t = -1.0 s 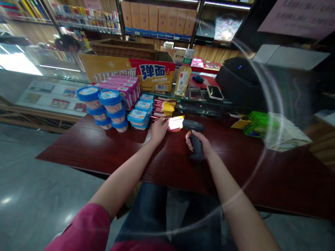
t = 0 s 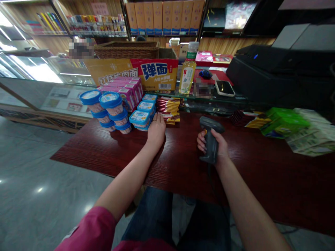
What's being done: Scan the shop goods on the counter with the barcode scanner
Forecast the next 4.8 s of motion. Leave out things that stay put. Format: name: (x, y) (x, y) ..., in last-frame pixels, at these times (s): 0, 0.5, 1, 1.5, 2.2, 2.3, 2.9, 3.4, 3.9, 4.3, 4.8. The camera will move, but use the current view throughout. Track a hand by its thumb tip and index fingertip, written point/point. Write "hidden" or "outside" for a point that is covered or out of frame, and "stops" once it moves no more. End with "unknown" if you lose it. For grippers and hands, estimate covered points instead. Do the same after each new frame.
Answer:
dark gray barcode scanner: (210, 139) (210, 138) (236, 138) (280, 143) (266, 152) (242, 151) (203, 148) (209, 147) (210, 146) (213, 145) (271, 144)
maroon and yellow snack packet: (253, 114) (253, 114) (253, 114) (253, 114) (221, 129) (203, 129) (181, 128) (183, 124) (170, 115) (167, 115) (166, 112)
left hand: (161, 122)/(163, 115) (174, 128)/(174, 116) (189, 137)/(196, 125) (242, 124)/(254, 112) (213, 124)/(215, 125) (196, 124)/(198, 125) (173, 123)/(175, 125) (173, 125)/(175, 122) (163, 122)/(167, 115) (172, 129)/(172, 116) (186, 131)/(188, 115)
right hand: (210, 129)/(205, 135) (209, 129)/(204, 135) (237, 128)/(230, 134) (284, 132)/(271, 138) (268, 141)/(253, 147) (244, 138)/(233, 146) (199, 138)/(195, 148) (206, 136)/(200, 145) (210, 135)/(203, 143) (213, 133)/(207, 142) (274, 132)/(262, 140)

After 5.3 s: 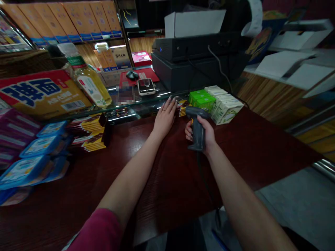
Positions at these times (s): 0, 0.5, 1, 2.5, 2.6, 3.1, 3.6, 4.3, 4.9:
dark gray barcode scanner: (198, 128) (176, 146) (129, 163) (132, 159) (133, 156) (182, 136) (192, 134) (140, 159) (143, 157)
maroon and yellow snack packet: (180, 104) (149, 128) (120, 138) (89, 139) (87, 137) stops
maroon and yellow snack packet: hidden (178, 107) (178, 107) (178, 107) (178, 107) (178, 107) (178, 107) (131, 133) (125, 128)
left hand: (172, 116)/(178, 104) (138, 131)/(140, 127) (104, 141)/(110, 138) (99, 153)/(92, 137) (99, 153)/(91, 137) (157, 141)/(159, 122) (172, 114)/(177, 110) (117, 131)/(124, 132) (108, 131)/(114, 128)
right hand: (195, 116)/(189, 125) (170, 132)/(165, 144) (119, 154)/(124, 165) (127, 147)/(127, 157) (128, 146)/(127, 157) (178, 124)/(176, 131) (190, 122)/(187, 129) (131, 147)/(132, 158) (138, 144)/(137, 154)

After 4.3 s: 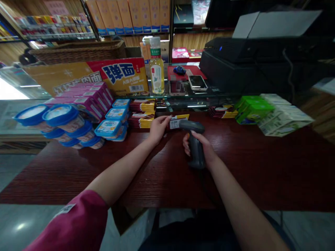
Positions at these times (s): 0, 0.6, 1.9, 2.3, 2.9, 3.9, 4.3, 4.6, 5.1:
dark gray barcode scanner: (195, 143) (199, 143) (226, 138) (247, 136) (231, 148) (204, 147) (203, 147) (205, 146) (248, 141)
maroon and yellow snack packet: (177, 121) (176, 115) (143, 115) (143, 115) (143, 115) hidden hidden hidden hidden
maroon and yellow snack packet: (222, 108) (222, 108) (222, 108) (228, 108) (200, 124) (165, 109) (144, 115) (142, 115) (141, 113)
left hand: (172, 116)/(173, 119) (168, 114)/(171, 113) (188, 136)/(194, 124) (222, 117)/(228, 108) (195, 120)/(195, 119) (157, 118)/(161, 113) (136, 125)/(140, 115) (146, 127)/(150, 115) (171, 133)/(177, 119)
right hand: (190, 131)/(186, 141) (196, 131)/(191, 139) (226, 125)/(221, 131) (250, 122)/(244, 127) (229, 136)/(221, 145) (199, 135)/(197, 140) (198, 136)/(196, 139) (201, 134)/(197, 138) (247, 129)/(242, 132)

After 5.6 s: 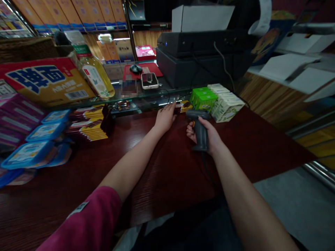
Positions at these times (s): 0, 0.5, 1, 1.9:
dark gray barcode scanner: (200, 130) (191, 145) (155, 155) (159, 154)
maroon and yellow snack packet: (181, 104) (166, 122) (132, 132) (77, 127)
left hand: (174, 115)/(178, 103) (157, 120)/(160, 118) (125, 131)/(129, 129) (70, 141)/(76, 126)
right hand: (197, 117)/(193, 123) (186, 133)/(182, 143) (145, 143)/(148, 152) (152, 142)/(151, 152)

